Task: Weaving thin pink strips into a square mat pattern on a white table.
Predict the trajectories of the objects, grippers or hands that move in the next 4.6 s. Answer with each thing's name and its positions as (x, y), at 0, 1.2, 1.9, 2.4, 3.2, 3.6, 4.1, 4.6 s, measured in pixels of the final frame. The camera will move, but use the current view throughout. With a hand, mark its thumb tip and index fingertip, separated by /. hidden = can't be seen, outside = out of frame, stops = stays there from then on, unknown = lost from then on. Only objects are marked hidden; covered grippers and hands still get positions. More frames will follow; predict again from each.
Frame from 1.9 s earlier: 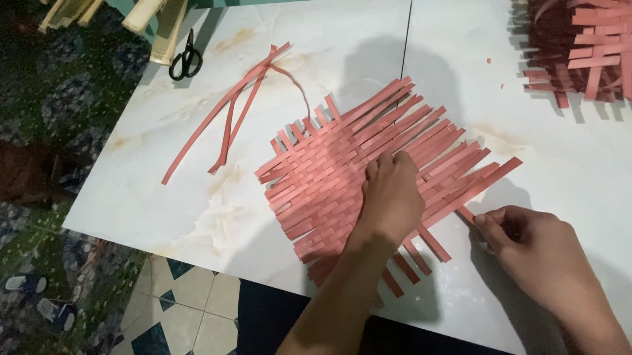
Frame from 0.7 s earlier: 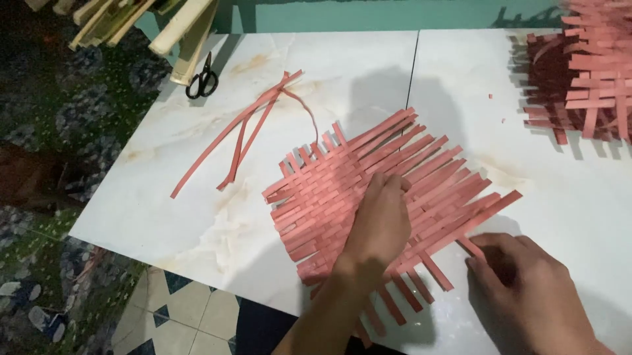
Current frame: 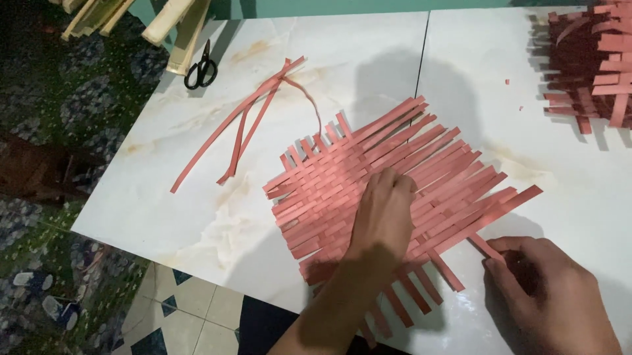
left hand: (392, 208)/(413, 191) (401, 214)/(401, 178) (409, 202)/(410, 190) (407, 206)/(413, 193) (406, 205)/(418, 186) (407, 202)/(422, 185) (402, 201)/(416, 190) (408, 205)/(410, 192)
right hand: (494, 263)/(490, 250) (498, 266)/(493, 246) (488, 257)/(486, 260) (493, 254)/(488, 250) (489, 253)/(485, 256) (487, 256)/(483, 261) stops

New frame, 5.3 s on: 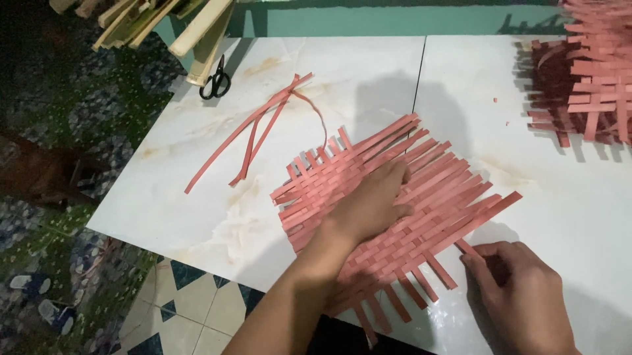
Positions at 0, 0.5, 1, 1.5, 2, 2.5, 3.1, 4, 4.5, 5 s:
pink woven mat: (375, 217) (377, 213) (377, 214) (374, 216) (377, 216) (382, 210) (383, 207) (381, 209) stops
left hand: (412, 207)/(405, 189) (398, 182)/(409, 171) (387, 198)/(409, 182) (391, 184)/(411, 178) (399, 190)/(410, 181) (402, 187)/(410, 166) (396, 160)/(408, 153) (376, 176)/(405, 155) (376, 180)/(399, 163) (381, 176)/(397, 164)
right hand: (472, 258)/(472, 256) (473, 258)/(474, 260) (474, 255)/(477, 265) (474, 257)/(477, 265) (478, 263)/(477, 260) (476, 249)/(470, 239) (478, 254)/(471, 251) (490, 259)/(479, 268) (495, 262)/(488, 255) (490, 261)/(488, 256)

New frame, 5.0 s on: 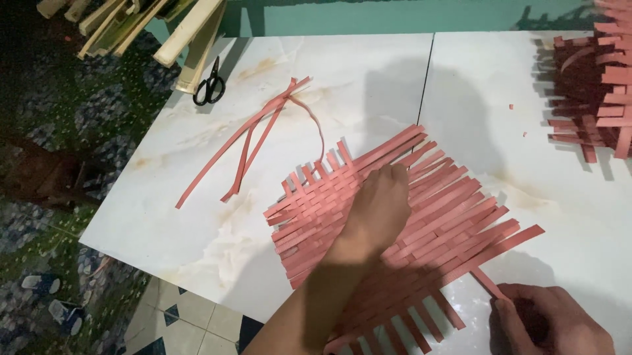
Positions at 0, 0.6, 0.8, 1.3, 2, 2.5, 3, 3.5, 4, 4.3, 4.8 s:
left hand: (380, 198)/(397, 184) (396, 203)/(405, 180) (399, 204)/(407, 179) (400, 204)/(402, 181) (385, 184)/(388, 176) (372, 191)/(388, 179) (391, 191)/(389, 191) (374, 184)/(385, 185) (376, 185)/(392, 182) (381, 189)/(389, 181) (374, 169)/(385, 171)
right hand: (500, 302)/(497, 294) (492, 292)/(492, 279) (493, 292)/(493, 281) (487, 289)/(488, 282) (494, 300)/(493, 288) (498, 302)/(496, 290) (500, 306)/(498, 294) (499, 305)/(498, 293) (507, 316)/(511, 303) (499, 304)/(497, 296) (500, 305)/(493, 298)

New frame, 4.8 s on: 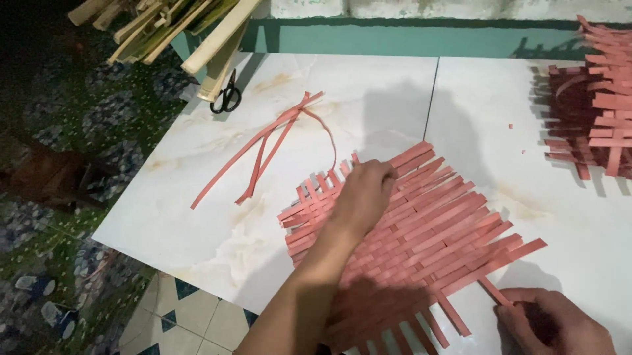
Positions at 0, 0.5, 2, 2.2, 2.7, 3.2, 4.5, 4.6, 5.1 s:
left hand: (386, 177)/(396, 180) (377, 190)/(395, 183) (383, 181)/(397, 181) (382, 185)/(399, 181) (384, 189)/(398, 175) (371, 173)/(385, 166) (369, 197)/(393, 174) (368, 196)/(393, 173) (381, 193)/(387, 177)
right hand: (503, 310)/(497, 303) (506, 312)/(500, 302) (508, 315)/(503, 302) (502, 309)/(498, 292) (499, 311)/(501, 304) (494, 303)/(492, 286) (501, 304)/(488, 299) (501, 302)/(491, 294) (501, 301)/(489, 299)

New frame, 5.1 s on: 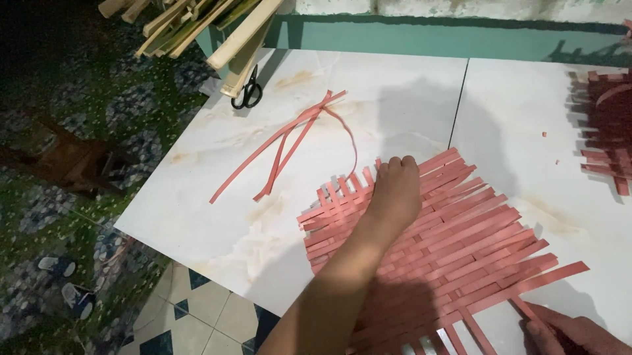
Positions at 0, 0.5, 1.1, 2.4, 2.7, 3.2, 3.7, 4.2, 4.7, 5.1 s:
left hand: (404, 199)/(411, 182) (397, 192)/(417, 182) (415, 185)/(420, 177) (388, 179)/(405, 168) (391, 180)/(408, 174) (388, 184)/(421, 166) (392, 181)/(408, 173) (388, 170)/(405, 170) (382, 168)/(402, 168) (383, 179)/(406, 168)
right hand: (528, 319)/(514, 315) (531, 324)/(517, 315) (527, 317)/(523, 299) unknown

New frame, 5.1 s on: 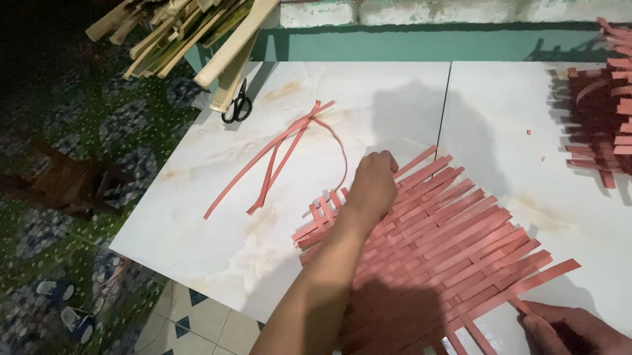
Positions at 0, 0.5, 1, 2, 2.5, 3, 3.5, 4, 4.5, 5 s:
single pink weaving strip: (489, 276) (487, 276) (486, 275) (478, 267) (466, 253) (460, 254) (448, 248) (447, 248) (459, 257) (462, 261)
left hand: (372, 186)/(395, 174) (374, 192)/(392, 176) (379, 191)/(393, 173) (389, 183)/(397, 177) (392, 185)/(403, 175) (320, 195)/(335, 182) (360, 226)/(351, 204) (342, 218)/(346, 205) (366, 229)/(355, 210) (369, 232)/(356, 213)

